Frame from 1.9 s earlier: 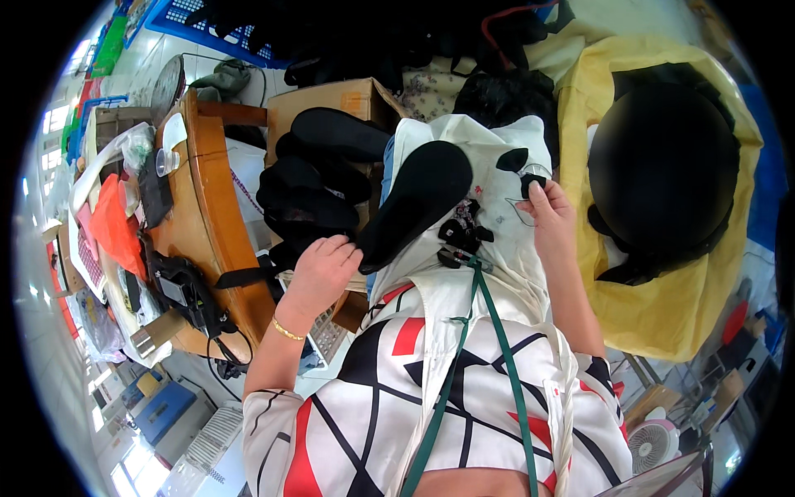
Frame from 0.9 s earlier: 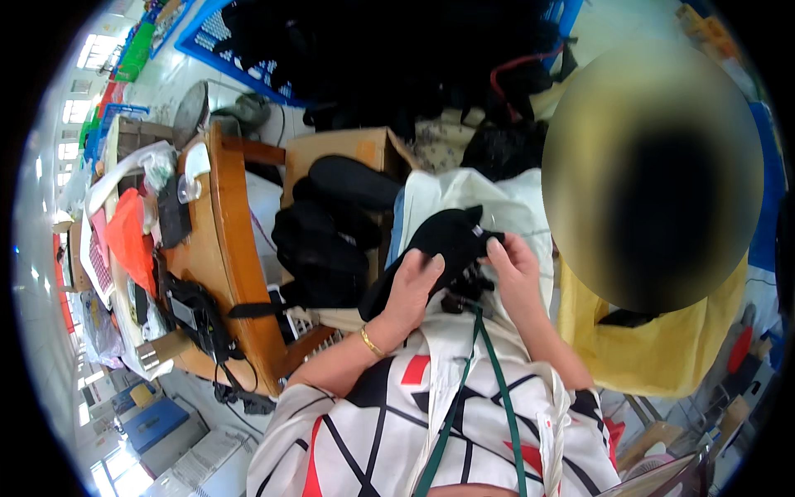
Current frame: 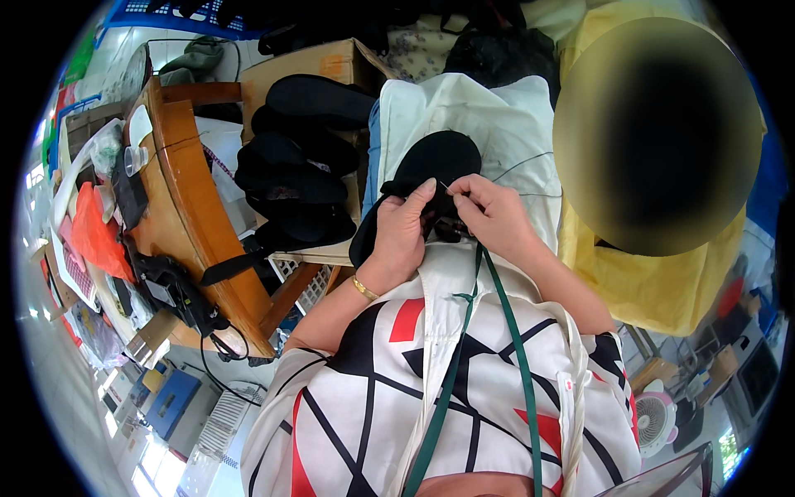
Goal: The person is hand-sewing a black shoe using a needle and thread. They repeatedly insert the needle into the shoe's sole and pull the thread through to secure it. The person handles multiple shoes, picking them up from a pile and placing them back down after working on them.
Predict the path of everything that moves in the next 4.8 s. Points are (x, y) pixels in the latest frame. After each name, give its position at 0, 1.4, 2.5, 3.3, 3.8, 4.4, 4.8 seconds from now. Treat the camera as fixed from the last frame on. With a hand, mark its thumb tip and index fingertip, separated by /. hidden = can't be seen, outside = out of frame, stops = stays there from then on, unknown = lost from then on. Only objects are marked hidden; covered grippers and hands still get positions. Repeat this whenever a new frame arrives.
black cloth shoe: (420, 184) (420, 187) (399, 137) (471, 167) (472, 166) (467, 163) (466, 162)
small black fabric bow: (407, 190) (407, 189) (426, 165) (459, 207) (465, 210) stops
sewing needle with black thread: (445, 186) (446, 191) (687, 147) (717, 267) (520, 211) (479, 209) (478, 209)
left hand: (429, 182)/(432, 188) (430, 184)/(436, 193) (444, 180)/(432, 177) (480, 213)/(465, 199) (463, 195)/(469, 205) stops
right hand: (460, 200)/(456, 194) (453, 197)/(454, 190) (696, 160)/(696, 158) (725, 261)/(726, 265) (529, 213)/(523, 206) (493, 223)/(489, 213) (493, 222)/(489, 213)

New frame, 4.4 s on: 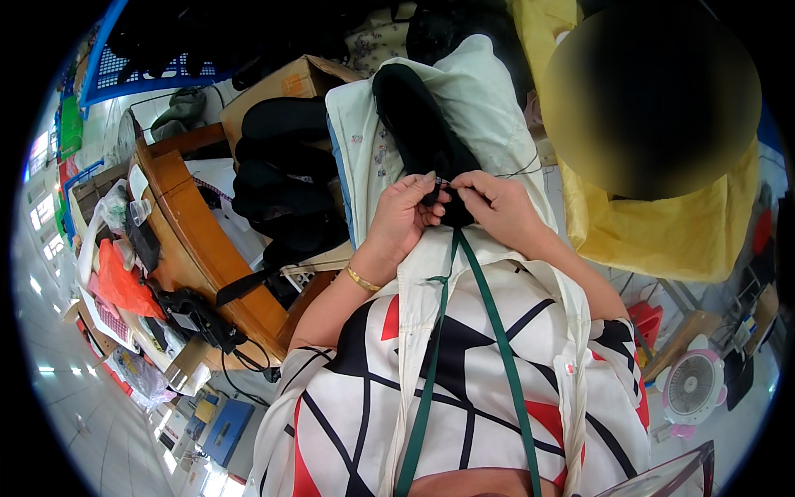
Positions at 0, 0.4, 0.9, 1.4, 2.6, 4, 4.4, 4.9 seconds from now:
black cloth shoe: (425, 140) (423, 140) (425, 137) (425, 135) (414, 150) stops
small black fabric bow: (436, 189) (436, 190) (457, 188) (460, 190) (416, 191) (426, 219) stops
sewing needle with black thread: (447, 183) (446, 183) hidden hidden (426, 188) (528, 142) (434, 202) (429, 202)
left hand: (428, 174)/(439, 182) (429, 176)/(439, 183) (444, 191)/(447, 184) (452, 195)/(454, 191) (428, 198)/(426, 187) (422, 224)/(423, 214) stops
right hand: (465, 194)/(460, 185) (465, 193)/(459, 185) (465, 198)/(460, 197) (464, 198)/(462, 190) (436, 187)/(437, 182) (539, 148)/(533, 143) (453, 205)/(444, 196) (443, 202)/(439, 195)

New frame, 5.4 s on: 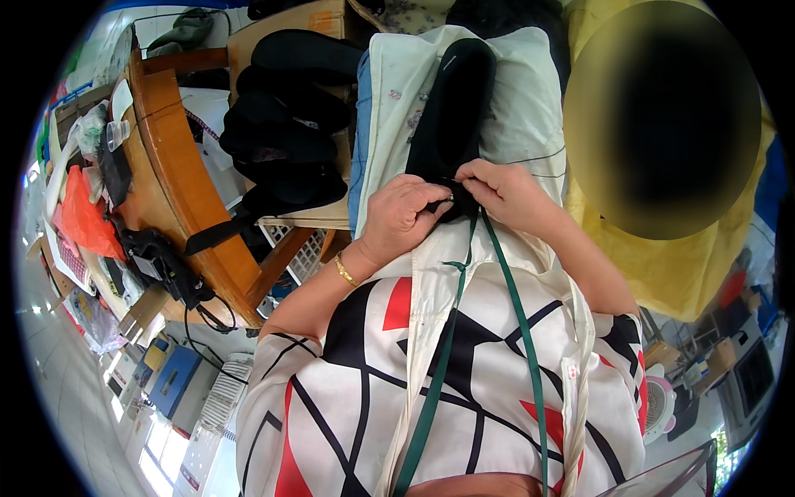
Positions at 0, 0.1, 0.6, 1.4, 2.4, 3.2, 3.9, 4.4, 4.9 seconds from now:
sewing needle with black thread: (455, 180) (455, 182) (452, 181) (433, 180) (751, 121) (457, 186) stops
left hand: (445, 206)/(446, 195) (446, 207)/(446, 195) (445, 207)/(444, 195) (441, 208)/(448, 195) (449, 196)/(443, 185) (438, 195)/(437, 180) (432, 198)/(436, 186) stops
right hand: (470, 184)/(462, 177) (473, 185)/(462, 177) (466, 182)/(460, 175) (450, 178)/(448, 172) unknown

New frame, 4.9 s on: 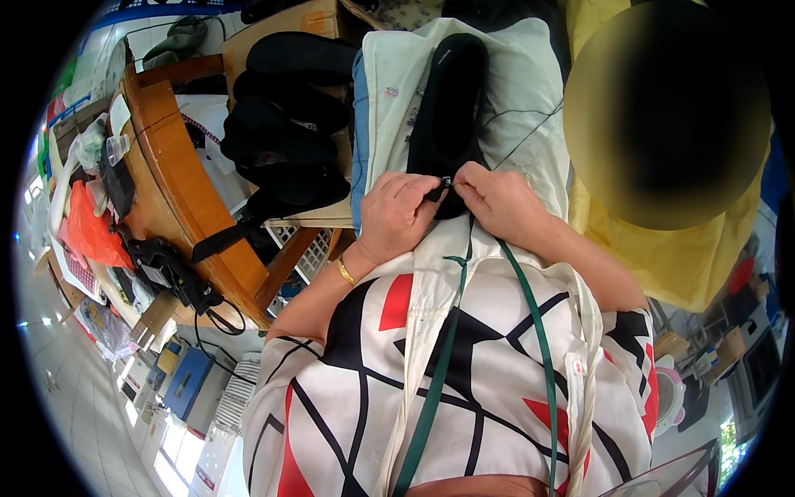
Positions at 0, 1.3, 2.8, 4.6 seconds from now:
sewing needle with black thread: (452, 184) (442, 175) (413, 129) (718, 53)
right hand: (462, 185)/(467, 184) (451, 176)/(453, 172) (418, 130)/(425, 124) (727, 65)/(724, 59)

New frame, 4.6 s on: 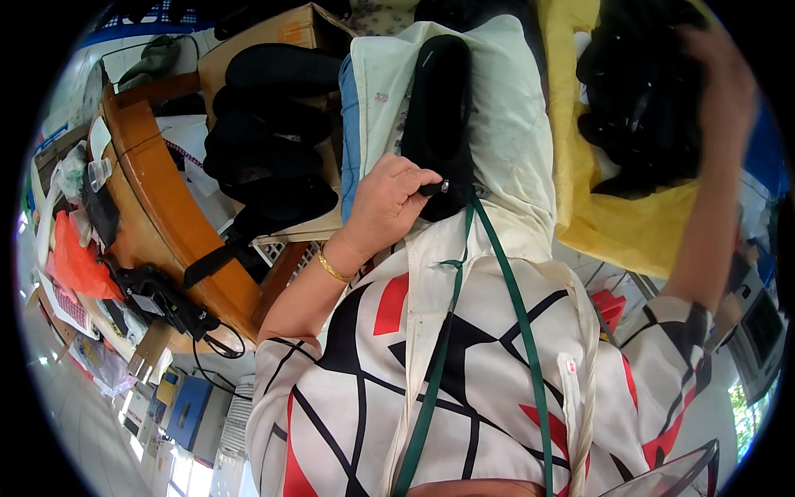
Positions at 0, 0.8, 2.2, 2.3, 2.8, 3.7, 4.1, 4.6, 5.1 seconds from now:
black cloth shoe: (437, 124) (434, 124) (403, 124) (407, 124) (401, 126) (407, 129) (404, 133) (411, 139) (407, 140)
small black fabric bow: (440, 188) (440, 180) (374, 87) (382, 94) (393, 107) hidden hidden hidden hidden
sewing needle with black thread: (686, 32) (437, 116) (574, 96) (528, 85) (411, 96) (424, 82) (419, 110) (425, 140) (593, 136)
left hand: (422, 194)/(436, 181) (424, 185)/(431, 171) (349, 47)/(339, 40) (368, 77)/(343, 85) (390, 120)/(377, 112) (398, 116)/(368, 92) (378, 107)/(362, 98) (388, 112)/(374, 101) (403, 88)/(362, 104)
right hand: (695, 43)/(692, 37) (453, 140)/(456, 137) (570, 116)/(576, 116) (530, 94)/(529, 86) (413, 110)/(405, 93) (431, 69)/(438, 77) (456, 87)/(456, 128) (439, 155)/(447, 181) (602, 138)/(598, 131)

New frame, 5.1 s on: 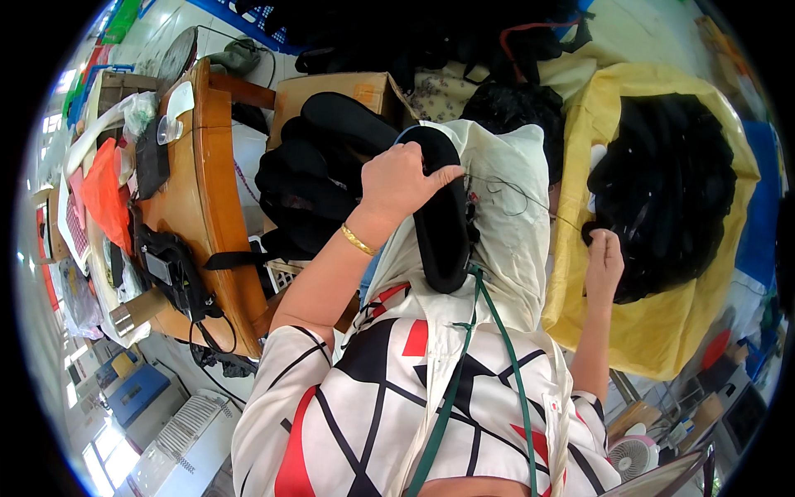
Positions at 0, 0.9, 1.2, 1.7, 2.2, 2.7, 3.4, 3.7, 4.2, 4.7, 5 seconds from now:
sewing needle with black thread: (589, 235) (424, 175) (424, 175) (425, 178) (429, 175) (427, 176) (423, 160) (444, 132) (457, 149) (467, 162) (460, 125)
left hand: (447, 169)/(413, 173) (416, 167)/(413, 173) (417, 166)/(414, 173) (414, 164)/(411, 172) (413, 165)/(414, 170) (412, 165)/(410, 170) (419, 175)/(420, 176) (423, 167)/(414, 178) (428, 168)/(413, 178) (421, 182)/(423, 162) (427, 184)/(418, 159)
right hand: (595, 237)/(593, 231) (440, 191)/(439, 187) (439, 192)/(438, 188) (431, 187)/(433, 181) (439, 184)/(440, 181) (436, 185)/(438, 178) (427, 165)/(432, 162) (455, 122)/(445, 136) (725, 241)/(724, 235) (475, 175)/(469, 168) (470, 112)/(451, 126)

